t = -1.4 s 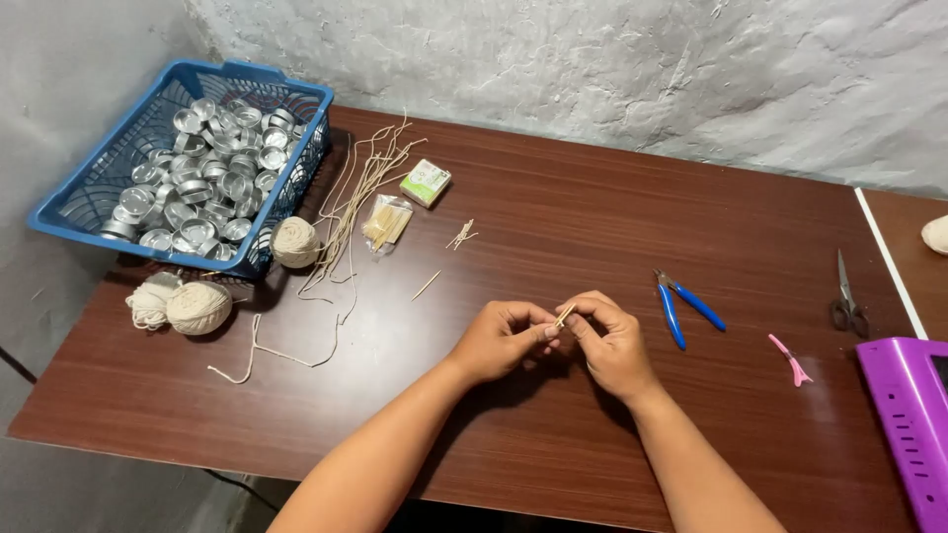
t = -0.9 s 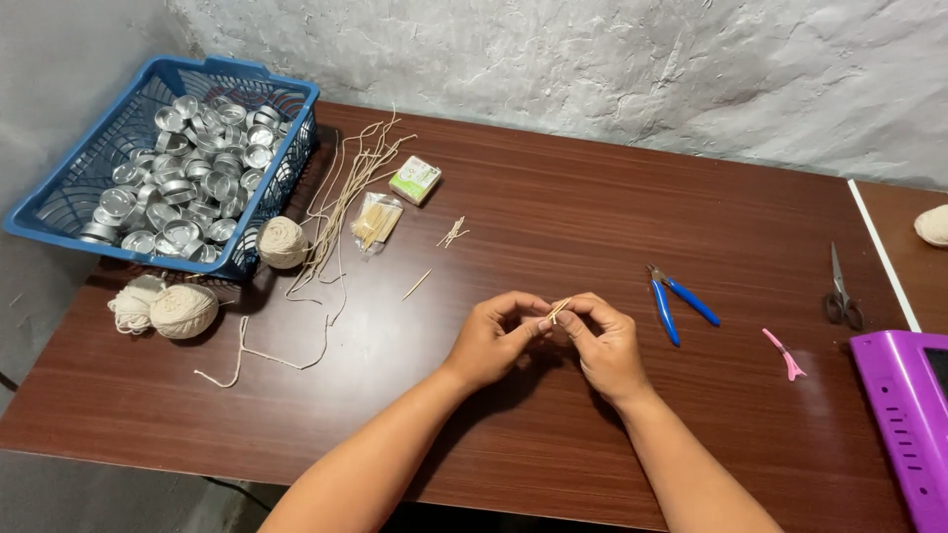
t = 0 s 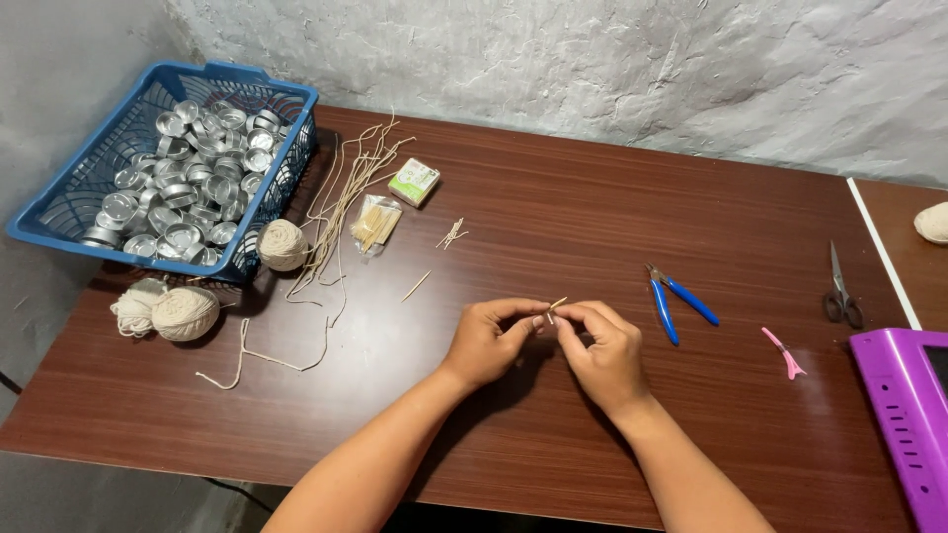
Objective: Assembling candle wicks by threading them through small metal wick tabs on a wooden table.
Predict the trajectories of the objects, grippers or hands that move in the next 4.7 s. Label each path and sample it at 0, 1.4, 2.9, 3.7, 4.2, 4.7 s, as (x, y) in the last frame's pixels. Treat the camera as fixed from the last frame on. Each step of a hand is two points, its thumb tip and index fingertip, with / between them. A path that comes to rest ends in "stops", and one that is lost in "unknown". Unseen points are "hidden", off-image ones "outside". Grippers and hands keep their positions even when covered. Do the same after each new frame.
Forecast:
pair of toothpicks with wick: (554, 306) (567, 331) (561, 321) (557, 320) (548, 311) (548, 328)
left hand: (544, 316)/(550, 304) (540, 336)/(558, 333) (535, 328)/(552, 323) (546, 326)/(552, 321) (537, 318)/(539, 311) (540, 328)/(542, 323)
right hand: (555, 317)/(553, 311) (580, 315)/(567, 302) (558, 327)/(552, 324) (550, 323)/(549, 326) (558, 327)/(563, 292) (556, 328)/(550, 320)

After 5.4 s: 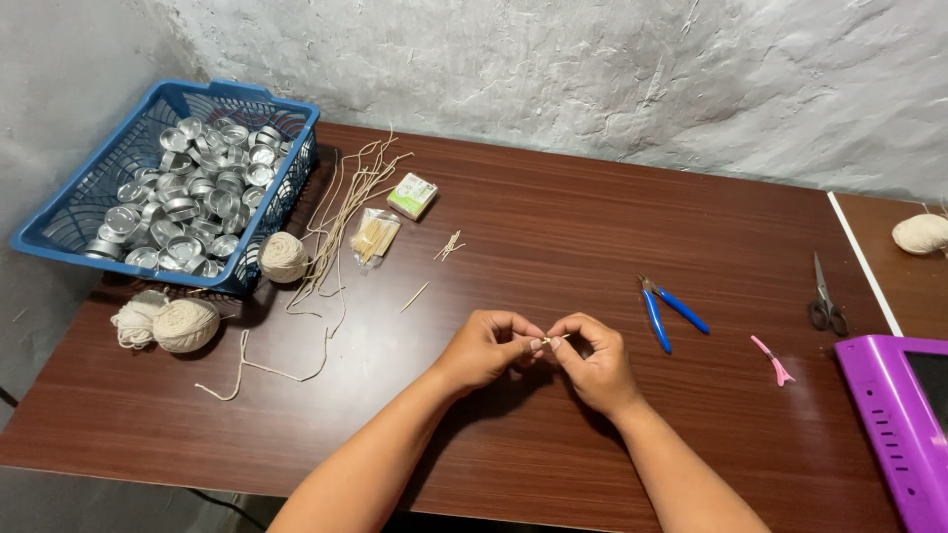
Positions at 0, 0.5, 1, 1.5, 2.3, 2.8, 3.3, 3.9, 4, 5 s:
pair of toothpicks with wick: (545, 341) (547, 343) (548, 345) (550, 338) (545, 340) (547, 338) (550, 338) (549, 335) (548, 337) (535, 310)
right hand: (551, 339)/(548, 335) (549, 342)/(546, 338) (549, 342)/(545, 337) (553, 343)/(543, 334) (546, 343)/(545, 334) (550, 340)/(547, 334) (556, 334)/(550, 327) (563, 325)/(560, 317) (561, 326)/(558, 318) (550, 334)/(547, 327)

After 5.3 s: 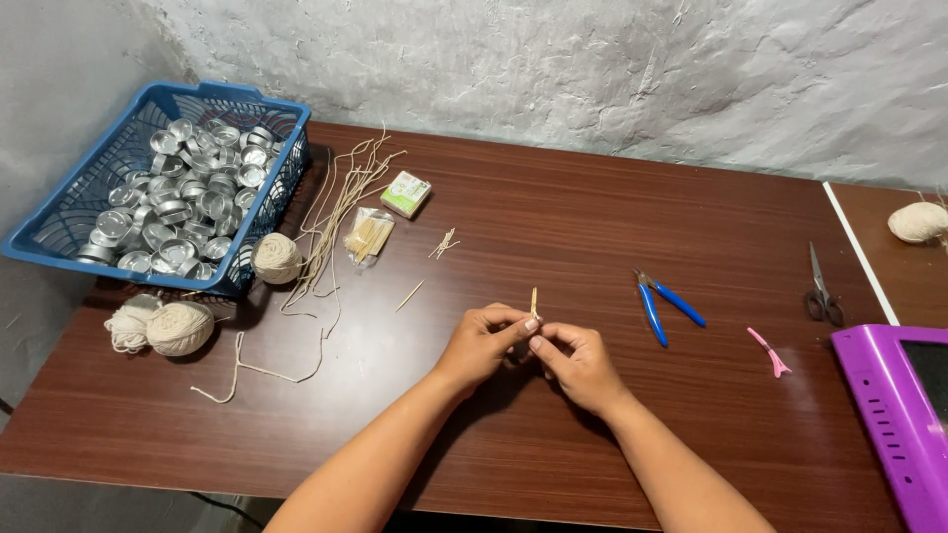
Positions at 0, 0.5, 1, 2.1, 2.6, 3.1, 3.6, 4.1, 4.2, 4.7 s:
pair of toothpicks with wick: (533, 306) (532, 309) (564, 286) (556, 289) (555, 289) (553, 289) (577, 277) (549, 320) (543, 328) (535, 336)
small aluminium tealight cup: hidden hidden hidden hidden hidden (195, 161) (526, 324) (532, 337) stops
left hand: (538, 326)/(541, 320) (538, 325)/(538, 319) (475, 284)/(481, 272) (160, 229)/(174, 229) (172, 209)/(186, 208) (205, 176)/(198, 153) (518, 313)/(526, 307) (519, 362)/(520, 324) (519, 359)/(516, 331) (521, 354)/(515, 336)
right hand: (531, 339)/(525, 344) (536, 337)/(530, 343) (563, 308)/(555, 312) (556, 311)/(551, 314) (555, 311)/(550, 315) (554, 313)/(549, 314) (573, 299)/(566, 306) (560, 338)/(557, 346) (553, 351)/(550, 359) (551, 359)/(546, 368)

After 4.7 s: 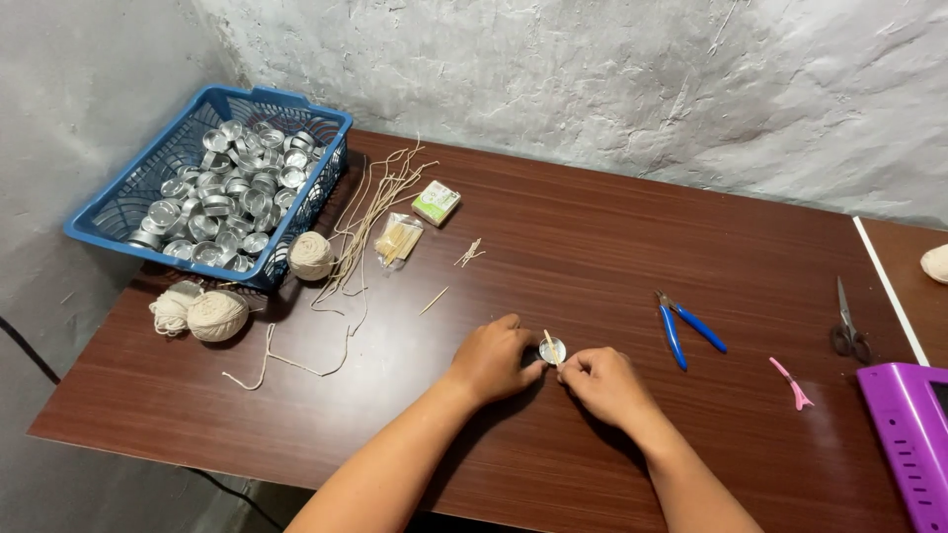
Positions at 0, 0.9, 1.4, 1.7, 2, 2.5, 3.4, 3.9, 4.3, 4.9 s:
pair of toothpicks with wick: (552, 348) (560, 352) (555, 357) (555, 356) (558, 352) (557, 353) (575, 310) (554, 220) (544, 219) (542, 218)
small aluminium tealight cup: (551, 351) (553, 352) (550, 352) (551, 353) (552, 354) (554, 354) (573, 311) (552, 221) (542, 220) (541, 221)
left hand: (538, 365)/(533, 347) (539, 367)/(534, 347) (541, 365)/(533, 347) (536, 365)/(532, 351) (545, 368)/(532, 347) (535, 371)/(535, 353) (521, 353)/(521, 349) (527, 358)/(526, 357) (527, 359)/(526, 358) (438, 303)/(437, 297)
right hand: (568, 372)/(562, 381) (576, 366)/(572, 348) (572, 355)/(562, 343) (570, 355)/(560, 340) (581, 357)/(573, 335) (566, 376)/(572, 345) (583, 331)/(592, 307) (557, 238)/(563, 216) (550, 236)/(554, 214) (595, 316)/(601, 289)

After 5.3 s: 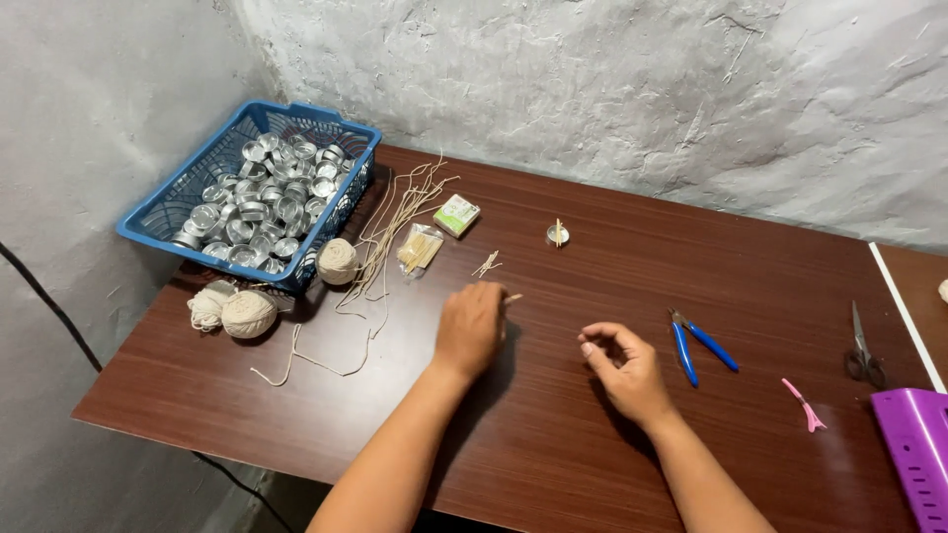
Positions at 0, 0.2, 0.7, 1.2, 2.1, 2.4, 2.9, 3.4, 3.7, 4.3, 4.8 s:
wooden toothpick: (511, 299) (567, 331) (605, 342) (613, 344) (602, 347) stops
left hand: (501, 305)/(502, 302) (559, 334)/(554, 326) (423, 273)/(421, 268) (407, 276)/(411, 271) (410, 273)/(403, 276) (409, 276)/(403, 277) (415, 273)/(399, 271) (400, 267)/(399, 266) (406, 265)/(408, 260) (417, 270)/(410, 269) (403, 269)/(394, 270)
right hand: (583, 348)/(584, 332) (572, 344)/(561, 335) (623, 327)/(611, 326) (627, 326)/(617, 323) (613, 326)/(602, 325) stops

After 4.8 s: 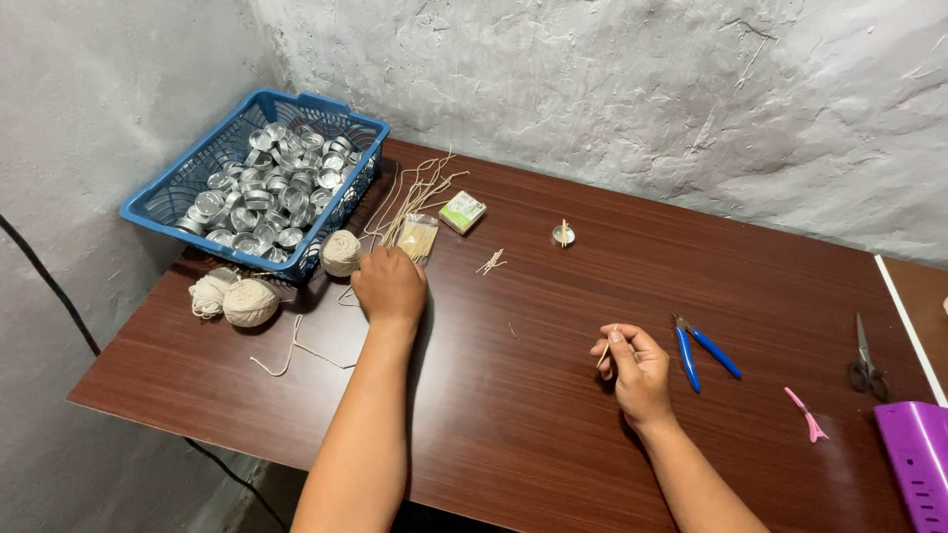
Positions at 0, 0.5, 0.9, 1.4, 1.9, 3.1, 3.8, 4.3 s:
wooden toothpick: (604, 352) (602, 352) (583, 353) (604, 339) (602, 341) (577, 364) (582, 366) (583, 353)
wooden toothpick: hidden (470, 268) (584, 335) (605, 333) (608, 331) (580, 361) (581, 362) (582, 350)
left hand: (408, 264)/(399, 265) (456, 280)/(457, 269) (568, 345)/(572, 337) (516, 292)/(517, 290) (479, 278)/(472, 274) (559, 347)/(560, 349) stops
right hand: (614, 331)/(602, 329) (611, 333)/(600, 331) (588, 342)/(584, 337) (616, 327)/(609, 324) (611, 331)/(607, 325) (577, 360)/(575, 339) (583, 358)/(578, 338) (587, 360)/(584, 339)

